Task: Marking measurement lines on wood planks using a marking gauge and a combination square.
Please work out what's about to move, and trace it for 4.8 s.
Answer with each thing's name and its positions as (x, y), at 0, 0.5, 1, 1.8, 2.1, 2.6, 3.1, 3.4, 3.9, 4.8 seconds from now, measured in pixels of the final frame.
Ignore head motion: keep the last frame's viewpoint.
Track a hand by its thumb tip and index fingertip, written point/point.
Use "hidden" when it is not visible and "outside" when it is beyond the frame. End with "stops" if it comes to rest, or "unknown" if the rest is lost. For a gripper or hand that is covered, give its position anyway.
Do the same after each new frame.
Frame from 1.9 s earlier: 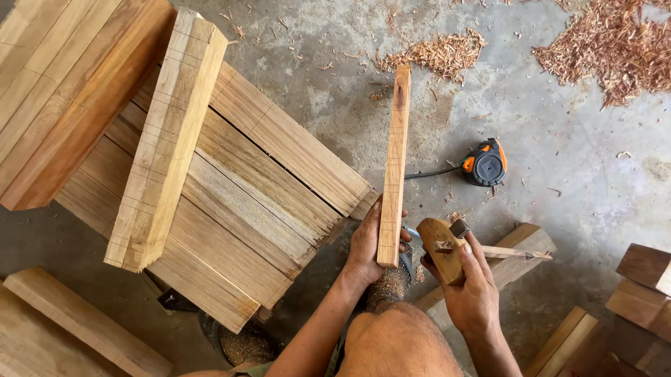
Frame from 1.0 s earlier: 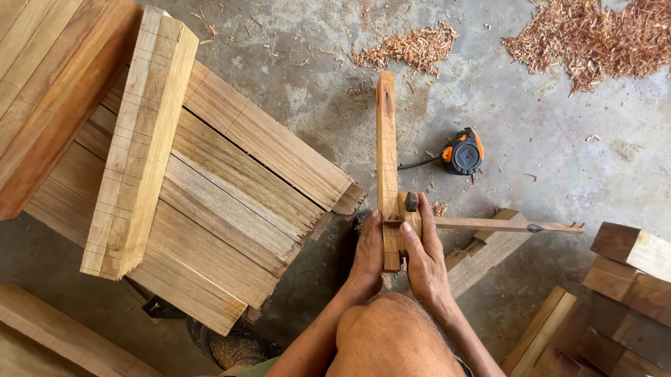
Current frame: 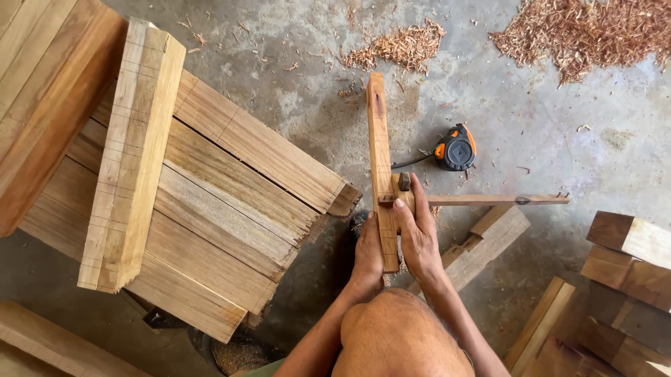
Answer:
wooden marking gauge: (407, 200) (405, 198) (406, 193) (399, 166) (398, 172) (394, 165) (394, 158) (393, 144) (389, 120) (381, 119)
reddish wood strip with dark knot: (382, 173) (381, 173) (384, 174) (380, 182) (378, 183) (374, 180) (372, 180) (372, 183) (366, 195) (356, 191)
left hand: (369, 216)/(391, 215) (367, 213)/(391, 213) (370, 212)/(392, 213) (369, 219)/(382, 213) (369, 219)/(390, 220) (364, 214)/(389, 222) (363, 210)/(390, 229) (364, 213)/(387, 226) (359, 221)/(382, 237) (353, 218)/(376, 237)
right hand: (400, 203)/(413, 176) (399, 206)/(413, 176) (399, 199)/(413, 170) (391, 169)/(407, 142) (392, 173)/(406, 146) (385, 165)/(402, 139) (385, 165)/(401, 139) (383, 147)/(396, 125) (384, 120)/(400, 96) (373, 121)/(389, 97)

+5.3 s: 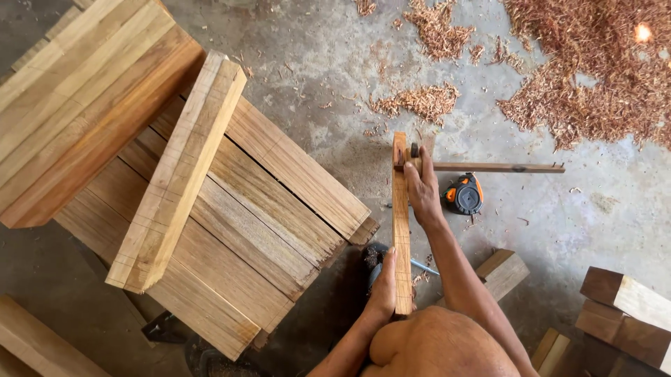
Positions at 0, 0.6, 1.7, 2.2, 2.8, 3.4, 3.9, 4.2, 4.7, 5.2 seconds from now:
wooden marking gauge: (416, 165) (410, 146) hidden hidden (317, 270) (321, 305) (363, 265) (374, 302) (566, 207) (473, 255)
reddish wood strip with dark knot: (402, 223) (397, 220) outside (91, 344) (101, 338) (99, 353) stops
yellowish wood strip: (188, 176) (188, 176) (188, 176) (188, 176) (188, 176) (206, 190) (242, 192) (250, 183) (373, 164) (418, 189)
left hand: (390, 247)/(412, 269) (387, 247)/(407, 270) outside outside (142, 372)/outside (184, 302)/(152, 285) (218, 292)/(202, 274) (234, 291)/(214, 270) (343, 224)/(359, 231) (405, 226)/(422, 239)
right hand: (410, 159)/(421, 142) (404, 138)/(408, 127) unknown

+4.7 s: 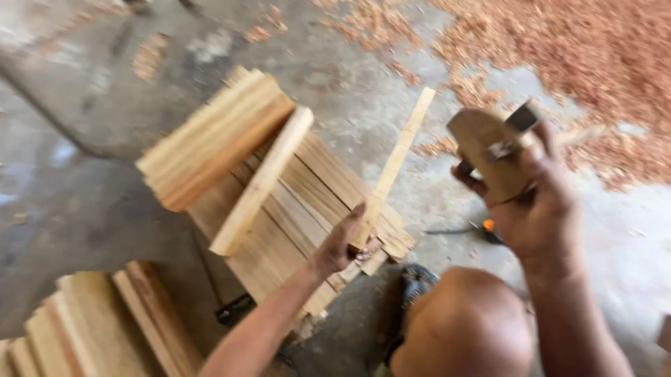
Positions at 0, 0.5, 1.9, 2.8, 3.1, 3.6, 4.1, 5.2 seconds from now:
wooden marking gauge: (495, 152) (485, 255) (465, 232) (467, 240) (467, 231) (465, 243) (462, 241) (452, 196)
yellowish wood strip: (393, 168) (441, 199) (441, 205) (443, 209) (445, 215) (446, 223) (441, 221) (439, 223)
left hand: (361, 203)/(376, 216) (426, 231)/(440, 244) (430, 237)/(452, 252) (431, 241)/(452, 254) (432, 246)/(447, 250) (435, 250)/(449, 262) (433, 250)/(449, 263) (425, 252)/(444, 263)
right hand: (527, 149)/(524, 106) (499, 255)/(495, 240) (462, 236)/(472, 218) (462, 245)/(473, 226) (462, 232)/(473, 216) (461, 241)/(467, 228) (463, 241)/(467, 227) (445, 195)/(457, 183)

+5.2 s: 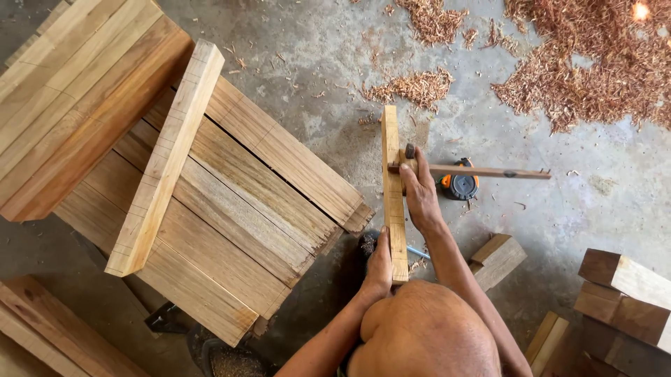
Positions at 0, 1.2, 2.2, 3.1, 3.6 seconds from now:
wooden marking gauge: (411, 168) (423, 160) (402, 137) (397, 139) (396, 135)
yellowish wood strip: (394, 195) (392, 198) (388, 207) (383, 204) (378, 203)
left hand: (381, 231)/(400, 239) (376, 233)/(400, 251) (375, 241)/(400, 252) (370, 237)/(394, 260) (362, 234)/(382, 250)
right hand: (405, 168)/(415, 150) (417, 160)/(425, 140) (393, 135)/(401, 118) (388, 136)/(399, 119) (391, 127)/(391, 126)

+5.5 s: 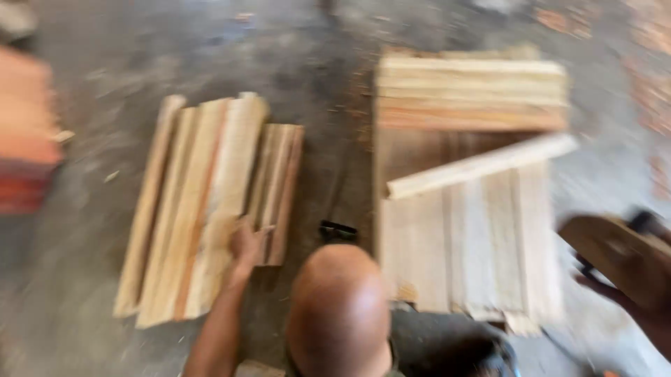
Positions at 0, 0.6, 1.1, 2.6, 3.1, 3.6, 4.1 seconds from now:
wooden marking gauge: hidden outside outside outside (613, 373) (621, 368) (614, 366)
yellowish wood strip: (259, 192) (271, 170) stops
pale wood strip with pencil lines: (480, 167) (472, 165) (473, 193) (612, 313) (607, 319) (610, 324) (602, 328)
left hand: (266, 226)/(252, 220) (400, 197)/(395, 177) (383, 229)/(383, 192) (588, 321)/(570, 322) (552, 321)/(557, 343) (563, 332)/(560, 348) (550, 335)/(555, 353)

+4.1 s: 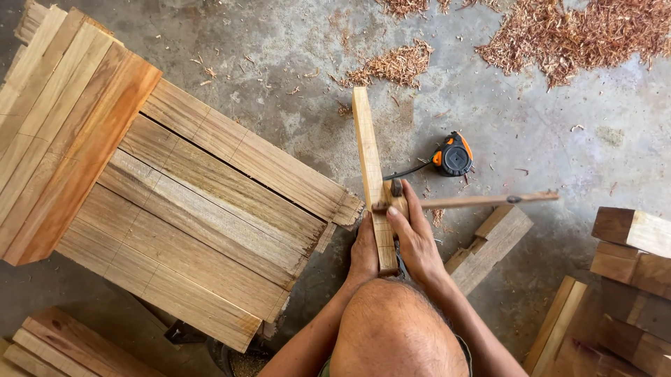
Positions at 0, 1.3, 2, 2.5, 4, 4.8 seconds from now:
wooden marking gauge: (399, 205) (403, 209) (399, 193) (413, 165) (387, 165) (380, 143)
pale wood strip with pencil lines: (373, 180) (376, 176) (375, 177) (380, 185) (377, 200) (371, 184)
left hand: (363, 214)/(386, 213) (367, 215)/(391, 214) (365, 213)/(388, 209) (366, 218)/(392, 230) (366, 232)/(390, 246) (361, 225)/(384, 233)
right hand: (393, 212)/(405, 182) (397, 209)/(409, 178) (391, 199)/(403, 173) (410, 163)/(422, 143) (380, 165)/(394, 145) (371, 151)/(386, 129)

